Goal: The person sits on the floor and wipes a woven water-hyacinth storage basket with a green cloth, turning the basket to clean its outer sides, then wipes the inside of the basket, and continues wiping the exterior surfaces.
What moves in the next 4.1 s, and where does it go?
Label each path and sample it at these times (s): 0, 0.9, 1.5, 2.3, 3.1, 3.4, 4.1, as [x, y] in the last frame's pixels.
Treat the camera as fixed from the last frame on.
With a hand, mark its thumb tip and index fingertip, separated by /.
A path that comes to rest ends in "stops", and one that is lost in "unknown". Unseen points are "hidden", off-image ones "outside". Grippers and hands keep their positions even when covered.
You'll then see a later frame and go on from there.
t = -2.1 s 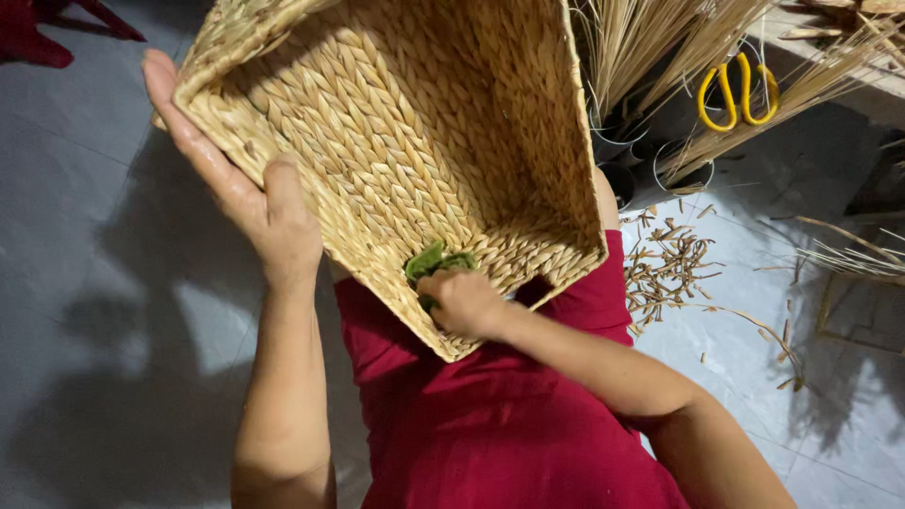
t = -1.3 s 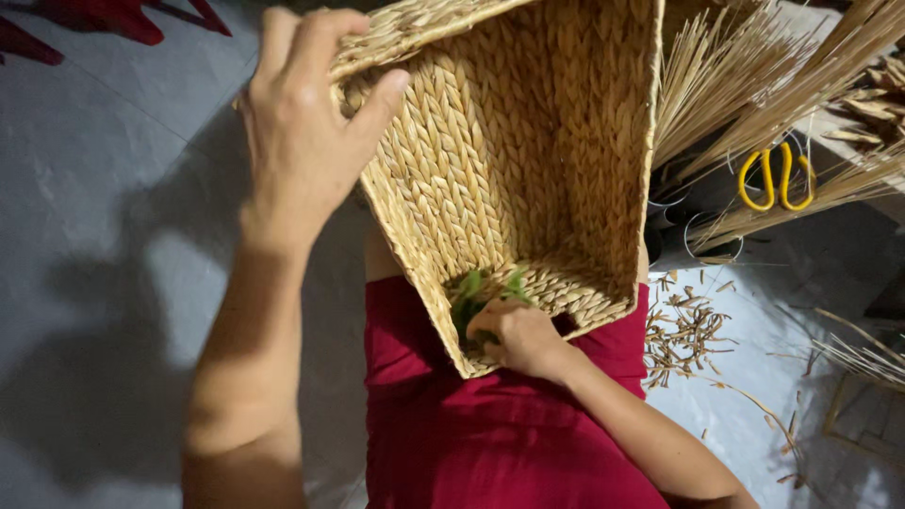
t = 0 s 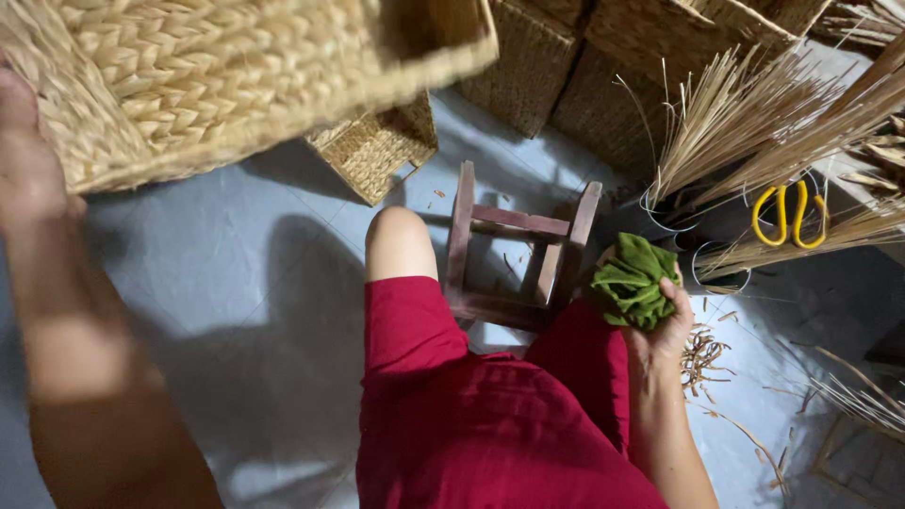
large woven water-hyacinth basket: [240, 71] [299, 56] [290, 73] stops
woven water-hyacinth storage basket: [700, 28] [700, 28] [700, 28] outside outside outside outside
green cloth: [635, 281] [570, 258] [544, 226] [529, 216] [526, 215] [530, 210] [554, 211]
left hand: outside/[22, 29] [220, 116]/[213, 113] [425, 7]/outside [703, 76]/[714, 39] outside outside outside
right hand: [664, 282]/[661, 249] [595, 247]/[587, 226] [562, 209]/[557, 192] [538, 209]/[535, 192] [535, 211]/[531, 191] [537, 205]/[535, 185] [568, 197]/[567, 177]

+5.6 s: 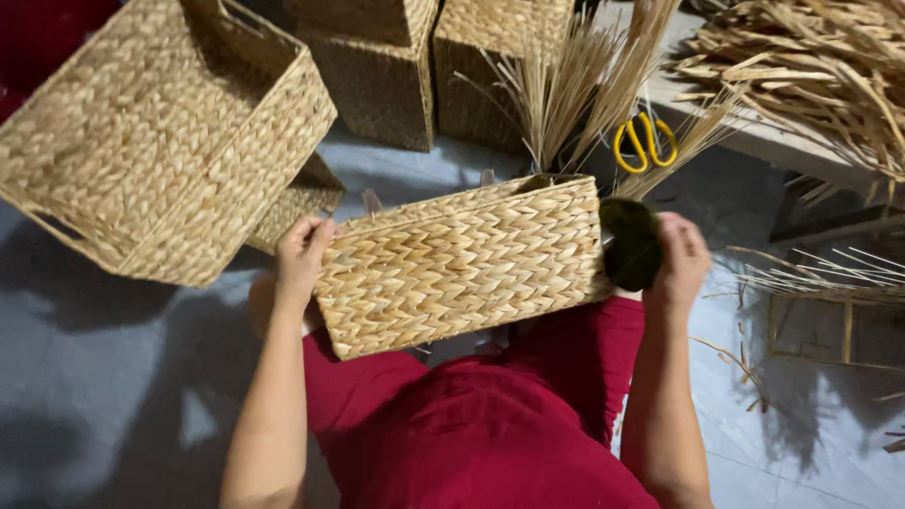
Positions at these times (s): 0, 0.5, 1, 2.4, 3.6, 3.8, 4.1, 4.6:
woven water-hyacinth storage basket: [464, 269] [461, 255] [473, 248] [467, 248] [469, 253] [479, 252] [484, 251] [487, 255]
green cloth: [629, 243] [471, 217] [357, 267] [579, 206] [578, 258] [567, 267] [435, 275] [526, 235]
left hand: [327, 224]/[334, 234] [321, 209]/[335, 224] [325, 200]/[340, 215] [278, 293]/[289, 281] [347, 279]/[343, 265] [350, 279]/[344, 263] [348, 280]/[341, 264] [355, 285]/[347, 265]
right hand: [670, 222]/[663, 216] [466, 249]/[463, 214] [368, 312]/[344, 289] [607, 221]/[612, 200] [591, 264]/[593, 244] [531, 280]/[528, 261] [397, 322]/[377, 309] [551, 232]/[545, 210]

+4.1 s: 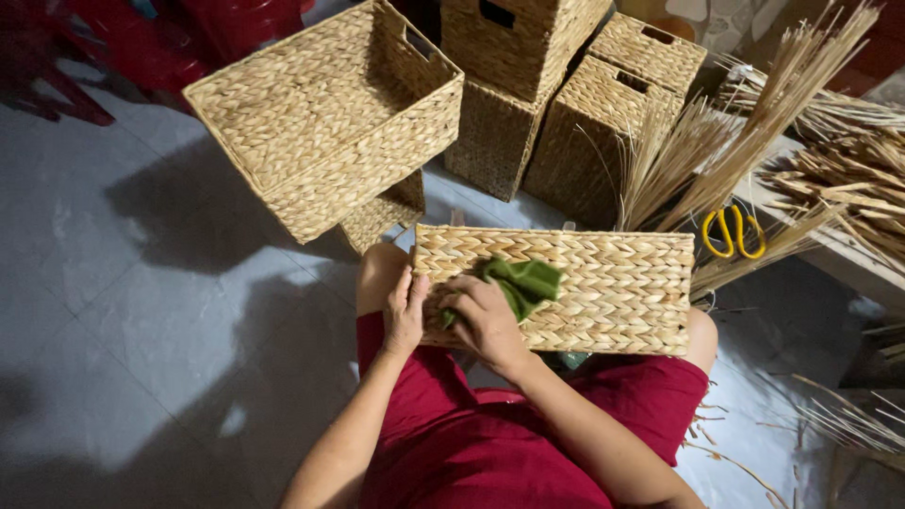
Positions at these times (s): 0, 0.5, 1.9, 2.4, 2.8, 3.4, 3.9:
green cloth: [512, 287] [603, 280] [531, 259] [639, 255] [580, 251] [510, 315] [616, 303]
right hand: [461, 323]/[451, 300] [627, 284]/[629, 260] [488, 280]/[479, 268] [648, 269]/[645, 241] [558, 275]/[551, 259] [527, 330]/[511, 300] [583, 327]/[577, 293]

